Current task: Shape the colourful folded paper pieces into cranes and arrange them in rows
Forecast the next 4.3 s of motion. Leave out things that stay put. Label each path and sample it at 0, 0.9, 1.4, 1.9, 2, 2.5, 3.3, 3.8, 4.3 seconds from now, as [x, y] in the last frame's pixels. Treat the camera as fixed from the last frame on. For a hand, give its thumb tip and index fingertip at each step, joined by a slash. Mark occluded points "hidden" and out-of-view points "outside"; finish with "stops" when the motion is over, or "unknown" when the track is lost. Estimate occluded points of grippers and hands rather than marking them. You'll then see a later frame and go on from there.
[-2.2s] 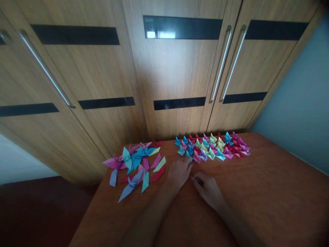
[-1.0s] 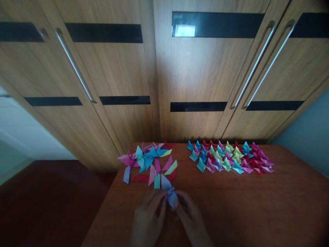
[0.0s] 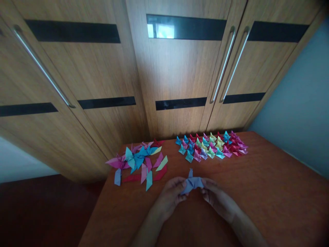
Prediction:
lavender paper crane: [192, 183] [195, 169] stops
blue paper crane: [147, 151] [147, 151] [146, 151] [146, 153] [145, 157] [168, 196] [188, 200] [189, 189] [212, 180]
left hand: [187, 183]/[189, 185] [186, 170]/[189, 166] [145, 152]/[145, 148] [141, 157]/[143, 157] [139, 158]/[142, 158] [165, 195]/[170, 196] [180, 200]/[180, 201] [185, 191]/[183, 195] [186, 191]/[186, 198]
right hand: [203, 182]/[199, 182] [204, 164]/[202, 165] [201, 173]/[199, 175] [188, 186]/[187, 190] [186, 187]/[185, 192] [169, 183]/[170, 189] [199, 195]/[198, 200] [206, 188]/[206, 193] [215, 183]/[216, 184]

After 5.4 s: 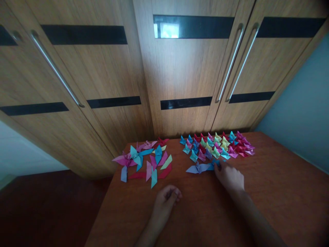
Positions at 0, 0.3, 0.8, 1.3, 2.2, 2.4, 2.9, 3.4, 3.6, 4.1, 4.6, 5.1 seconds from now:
blue paper crane: [158, 153] [158, 153] [158, 153] [158, 152] [164, 161] [177, 182] [201, 195] [216, 188] [234, 177] [229, 164] stops
left hand: [179, 189]/[180, 197] [179, 189]/[181, 196] [145, 170]/[144, 168] [158, 156]/[155, 154] [160, 166]/[161, 168] [173, 183]/[173, 187] [191, 193]/[191, 199] [210, 189]/[209, 195] [206, 189]/[204, 194] [189, 190]/[189, 195] [156, 173]/[157, 175] [121, 156]/[119, 155]
right hand: [216, 165]/[219, 168] [214, 164]/[218, 167] [215, 176]/[217, 179] [199, 191]/[201, 198] [191, 181]/[189, 185] [183, 181]/[181, 180] [214, 185]/[216, 194] [220, 194]/[224, 199] [237, 181]/[240, 186] [232, 165]/[234, 167] [233, 169]/[235, 170] [198, 190]/[197, 194]

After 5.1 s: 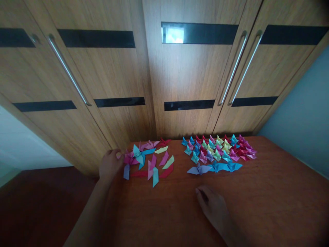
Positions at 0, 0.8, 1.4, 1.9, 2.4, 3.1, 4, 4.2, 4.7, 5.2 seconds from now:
magenta paper crane: [127, 158] [139, 168] [183, 195] [193, 196] [193, 186] [255, 172] [248, 165] stops
mint green paper crane: [138, 155] [138, 155] [138, 155] [138, 155] [138, 155] [138, 155] [138, 155] [138, 155] [137, 153] [172, 174]
left hand: [124, 154]/[123, 153] [135, 161]/[136, 161] [180, 196]/[180, 196] [183, 195]/[181, 200] [188, 187]/[187, 196] [184, 189]/[185, 197] [174, 184]/[176, 190] [149, 169]/[150, 171] [140, 159]/[142, 158] [171, 183]/[176, 180]
right hand: [199, 191]/[197, 194] [194, 190]/[192, 194] [189, 192]/[188, 194] [203, 189]/[202, 190] [197, 195]/[198, 195] [255, 175]/[257, 176] [244, 176]/[245, 177] [219, 183]/[218, 182] [193, 190]/[191, 194] [183, 180]/[176, 182]

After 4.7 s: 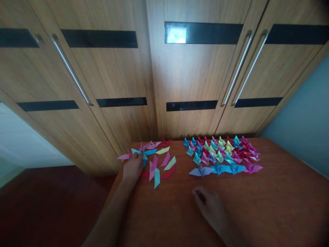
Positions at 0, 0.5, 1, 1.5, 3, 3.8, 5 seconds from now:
mint green paper crane: [138, 153] [174, 175] [184, 193] [192, 202] [282, 179] [268, 168] [271, 167]
left hand: [142, 160]/[144, 158] [173, 184]/[178, 182] [179, 194]/[179, 181] [182, 200]/[181, 203] [178, 182]/[179, 191] [175, 180]/[178, 190] [128, 144]/[125, 144]
right hand: [195, 192]/[193, 196] [185, 182]/[178, 184] [189, 193]/[186, 197] [199, 193]/[200, 201] [282, 187]/[288, 185] [270, 173]/[273, 174] [188, 193]/[185, 197]

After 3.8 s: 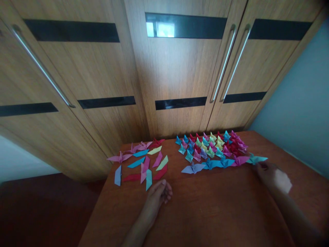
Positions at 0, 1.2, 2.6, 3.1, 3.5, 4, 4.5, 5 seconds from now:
light pink paper crane: [120, 158] [120, 158] [190, 214] [198, 196] [212, 191] [256, 171] [251, 166] [251, 166]
left hand: [166, 181]/[170, 190] [116, 148]/[113, 148] [188, 216]/[187, 222] [193, 198]/[194, 203] [208, 196]/[208, 201] [184, 190]/[184, 195] stops
right hand: [257, 165]/[260, 166] [180, 193]/[178, 197] [197, 209]/[195, 205] [217, 195]/[217, 191] [216, 199]/[215, 199] [259, 177]/[262, 179] [253, 170]/[257, 171] [256, 171]/[259, 171]

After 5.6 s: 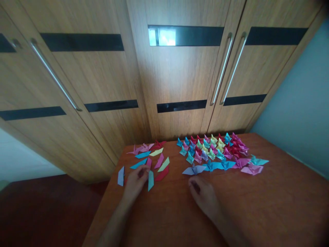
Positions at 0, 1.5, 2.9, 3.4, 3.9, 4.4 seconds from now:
light pink paper crane: [136, 151] [173, 193] [193, 199] [198, 193] [239, 176] [239, 171]
left hand: [148, 169]/[150, 169] [161, 194]/[170, 192] [187, 196]/[186, 204] [196, 194]/[195, 202] [186, 193]/[187, 200] [187, 194]/[188, 201]
right hand: [193, 184]/[190, 185] [181, 190]/[180, 188] [209, 195]/[207, 193] [202, 201]/[201, 200] [242, 182]/[245, 183] [241, 177]/[244, 180]

